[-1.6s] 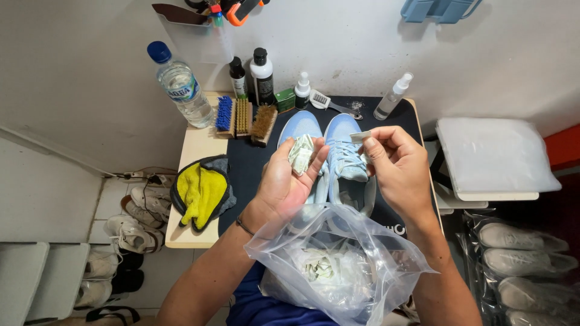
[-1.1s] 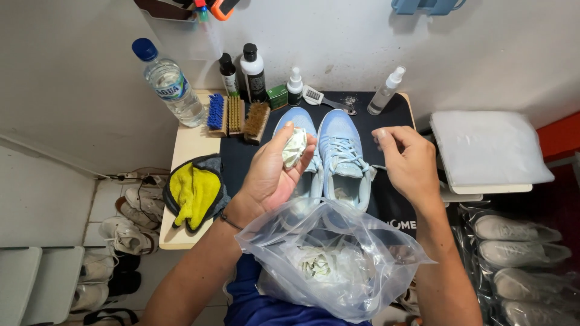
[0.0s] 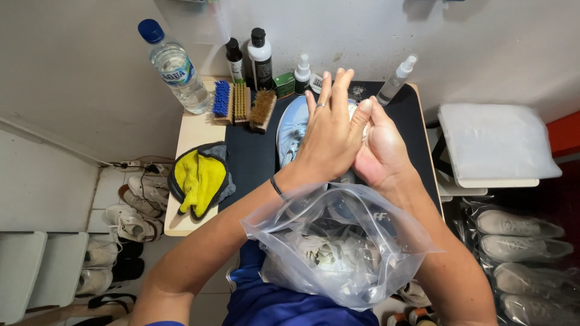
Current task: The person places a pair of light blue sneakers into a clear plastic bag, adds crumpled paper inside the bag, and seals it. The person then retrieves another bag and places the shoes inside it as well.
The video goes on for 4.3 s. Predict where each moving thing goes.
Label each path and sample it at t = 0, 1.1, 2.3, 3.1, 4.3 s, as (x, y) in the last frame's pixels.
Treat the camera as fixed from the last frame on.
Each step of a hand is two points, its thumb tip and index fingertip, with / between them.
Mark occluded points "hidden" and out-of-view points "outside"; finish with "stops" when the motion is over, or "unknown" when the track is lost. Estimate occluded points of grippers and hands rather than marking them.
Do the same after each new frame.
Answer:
clear zip bag of white sachets: (335, 246) (320, 252) (330, 225) (327, 224) (321, 215)
left hand: (368, 104)/(352, 74) (294, 195)/(286, 204) (246, 240)/(245, 242) (242, 218)/(253, 227) (254, 168)/(263, 177)
right hand: (359, 91)/(336, 97) (330, 249)/(314, 231) (434, 235)/(422, 233) (413, 216)/(395, 226) (411, 175)/(396, 186)

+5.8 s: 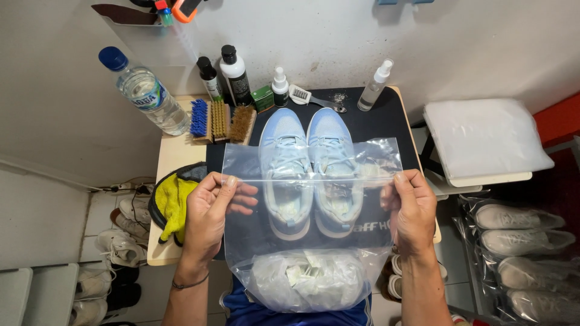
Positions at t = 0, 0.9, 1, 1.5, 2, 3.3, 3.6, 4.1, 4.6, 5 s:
clear zip bag of white sachets: (310, 226) (308, 228) (307, 228) (308, 227) (307, 229) (310, 229) (308, 231) (310, 229) (307, 229) (295, 232)
left hand: (232, 177)/(239, 185) (228, 178)/(234, 185) (227, 178)/(234, 184) (231, 180)/(243, 185) (239, 184)/(247, 186) (253, 188)/(255, 191) (265, 190)/(255, 189) (268, 188)/(245, 182) (263, 190)/(244, 180) (263, 193)/(243, 190)
right hand: (400, 174)/(394, 183) (392, 176)/(391, 182) (393, 176)/(392, 183) (397, 177)/(391, 184) (383, 178)/(381, 183) (377, 182)/(378, 184) (377, 181)/(377, 186) (370, 182)/(376, 186) (377, 170)/(393, 158) (299, 194)/(304, 174)

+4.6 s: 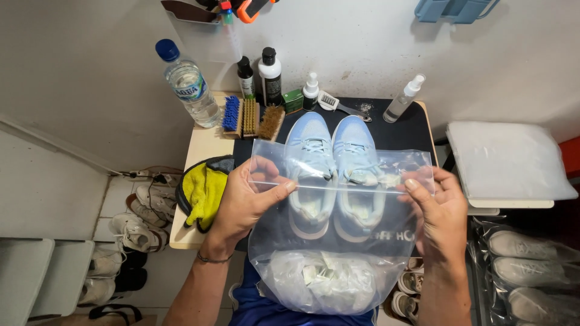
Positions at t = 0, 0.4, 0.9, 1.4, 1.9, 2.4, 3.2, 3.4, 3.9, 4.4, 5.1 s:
clear zip bag of white sachets: (333, 228) (326, 228) (321, 228) stops
left hand: (297, 186)/(278, 174) (297, 188)/(279, 183) (301, 192)/(279, 180) (307, 196)/(287, 178) (304, 198)/(287, 178) (309, 198)/(292, 181) (299, 196)/(282, 176) (295, 194)/(281, 176) (287, 196)/(273, 178) (280, 191)/(263, 177) (269, 184)/(254, 182)
right hand: (407, 179)/(423, 170) (332, 192)/(341, 174) (315, 194)/(326, 170) (308, 195)/(319, 168) (313, 196)/(328, 167) (313, 195)/(332, 180) (313, 197)/(333, 178) (313, 196)/(335, 179) (315, 197)/(338, 181) (319, 196)/(343, 178) (328, 199)/(350, 180)

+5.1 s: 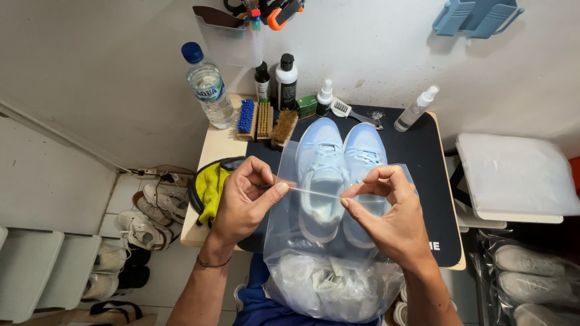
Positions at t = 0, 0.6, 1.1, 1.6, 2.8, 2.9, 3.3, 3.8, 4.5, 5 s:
clear zip bag of white sachets: (335, 232) (338, 234) (343, 234) (345, 233) (350, 239) (343, 237) (351, 239) (358, 241) stops
left hand: (286, 185)/(271, 183) (284, 186)/(267, 184) (282, 187)/(265, 183) (281, 185)/(263, 181) (290, 177)/(262, 165) (301, 169)/(284, 160) (371, 195)/(372, 183) (390, 202)/(388, 186) (400, 206)/(388, 181) (399, 212)/(389, 182)
right hand: (342, 203)/(366, 185) (354, 202)/(375, 193) (362, 207)/(382, 195) (372, 206)/(392, 196) (441, 192)/(458, 187) (430, 195)/(447, 189) (428, 199)/(450, 183) (414, 206)/(445, 180) (408, 207)/(441, 175) (398, 209)/(431, 176)

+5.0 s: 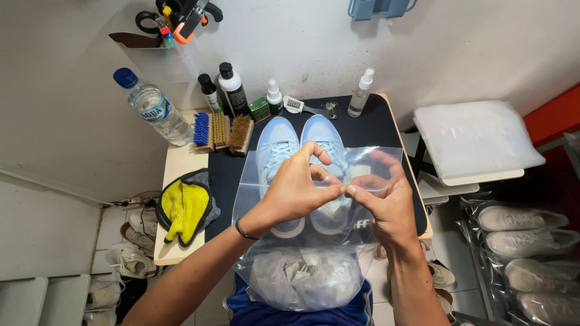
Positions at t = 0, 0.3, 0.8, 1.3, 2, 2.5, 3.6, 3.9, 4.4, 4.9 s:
clear zip bag of white sachets: (310, 230) (308, 231) (305, 231) (304, 228) (303, 227) (302, 228) (289, 230) stops
left hand: (338, 192)/(327, 166) (337, 192)/(327, 168) (329, 187)/(318, 167) (325, 188)/(314, 172) (316, 186)/(309, 173) (297, 184)/(302, 177) (253, 189)/(253, 181) (269, 188)/(256, 181) (264, 191)/(245, 185) (238, 187)/(228, 180)
right hand: (348, 190)/(374, 153) (346, 192)/(367, 158) (355, 186)/(381, 160) (370, 185)/(397, 164) (384, 179)/(408, 164) (385, 176)/(403, 166) (290, 192)/(296, 182) (280, 189)/(291, 168) (298, 191)/(310, 169) (319, 188)/(333, 167)

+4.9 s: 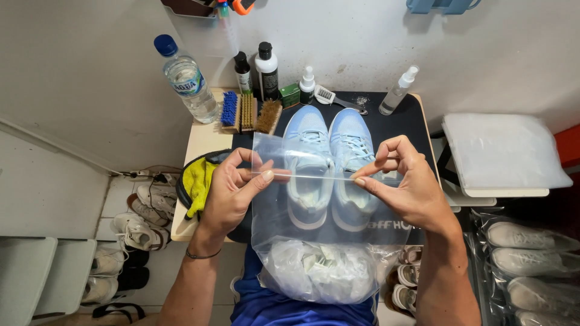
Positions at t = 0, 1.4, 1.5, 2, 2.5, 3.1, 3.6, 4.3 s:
clear zip bag of white sachets: (324, 222) (332, 222) (333, 222) (333, 219) (330, 219) (329, 236) (329, 279) (321, 292)
left hand: (276, 173)/(265, 165) (300, 175)/(280, 169) (297, 174)/(280, 171) (269, 168)/(277, 162) (250, 164)/(268, 159) (259, 221)/(263, 232) (259, 277)/(251, 261) (231, 294)/(266, 280)
right hand: (356, 184)/(375, 164) (387, 182)/(405, 153) (392, 183)/(415, 152) (417, 178)/(432, 150) (444, 180)/(442, 156) (419, 225)/(407, 230) (405, 285)/(398, 277) (394, 302)/(367, 282)

